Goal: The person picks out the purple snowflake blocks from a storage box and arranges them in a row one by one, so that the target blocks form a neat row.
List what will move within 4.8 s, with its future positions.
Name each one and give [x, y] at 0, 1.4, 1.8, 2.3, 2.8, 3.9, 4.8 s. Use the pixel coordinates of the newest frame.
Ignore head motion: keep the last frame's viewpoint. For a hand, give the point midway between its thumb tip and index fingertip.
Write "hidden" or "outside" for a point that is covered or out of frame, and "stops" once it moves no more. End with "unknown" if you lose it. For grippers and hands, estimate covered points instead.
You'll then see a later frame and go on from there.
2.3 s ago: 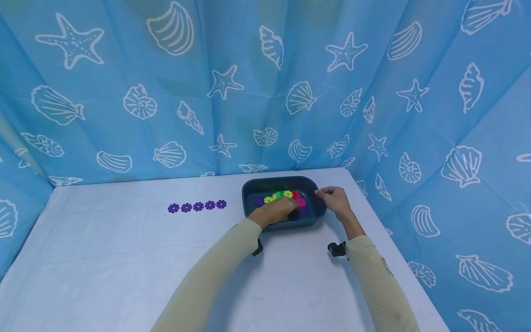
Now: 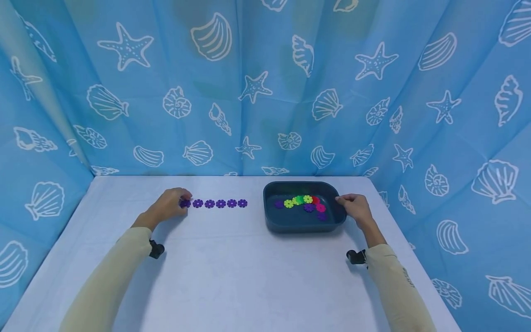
purple snowflake block: [280, 204] [280, 204] [282, 203] [282, 203] [282, 193] [208, 192] [175, 204]
left hand: [197, 202] [285, 196] [287, 203] [288, 203] [290, 195] [217, 191] [185, 203]

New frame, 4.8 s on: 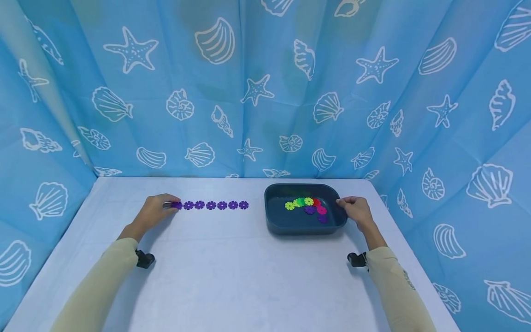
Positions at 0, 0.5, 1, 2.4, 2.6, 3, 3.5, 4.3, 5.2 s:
purple snowflake block: [177, 205] [177, 205] hidden [194, 202] stops
purple snowflake block: [309, 210] [309, 210] [309, 210] [308, 209] [308, 209] [309, 210] [309, 209] [280, 192] [188, 195]
left hand: [187, 204] [187, 205] [219, 191] [315, 208] [314, 210] [314, 210] [315, 211] [288, 193] [199, 195]

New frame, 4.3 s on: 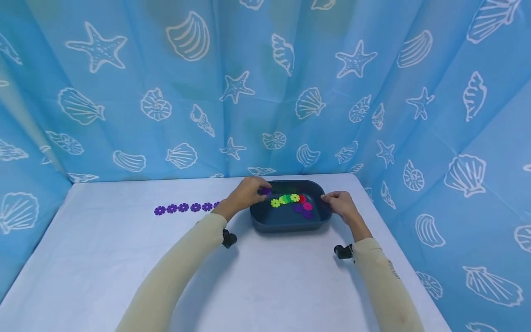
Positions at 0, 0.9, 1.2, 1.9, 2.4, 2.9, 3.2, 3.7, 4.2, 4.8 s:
purple snowflake block: [265, 191] [170, 198] [145, 207] stops
left hand: [273, 191] [182, 197] [159, 206] [159, 209] [185, 193] [272, 195] [293, 203] [304, 210] stops

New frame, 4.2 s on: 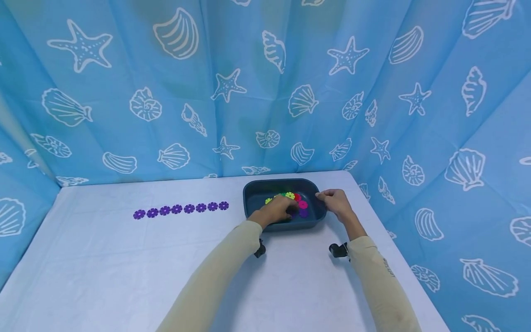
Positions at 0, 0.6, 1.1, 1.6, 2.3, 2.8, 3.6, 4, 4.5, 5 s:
purple snowflake block: [294, 209] [292, 208] [265, 193] [211, 191] [136, 208] [125, 213] stops
left hand: [299, 211] [299, 209] [274, 192] [223, 191] [152, 206] [141, 211] [159, 198] [227, 192] [278, 202] [300, 212]

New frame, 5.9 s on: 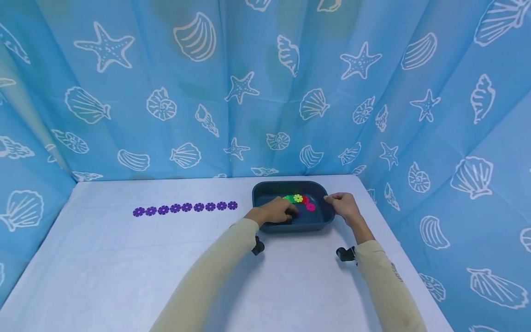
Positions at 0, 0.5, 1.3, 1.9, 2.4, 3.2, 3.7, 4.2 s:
purple snowflake block: [294, 214] [296, 213] [298, 211] [296, 210] [290, 211] [260, 191] [218, 194] [167, 204]
left hand: [299, 212] [301, 212] [304, 212] [302, 210] [298, 210] [270, 190] [226, 193] [180, 201]

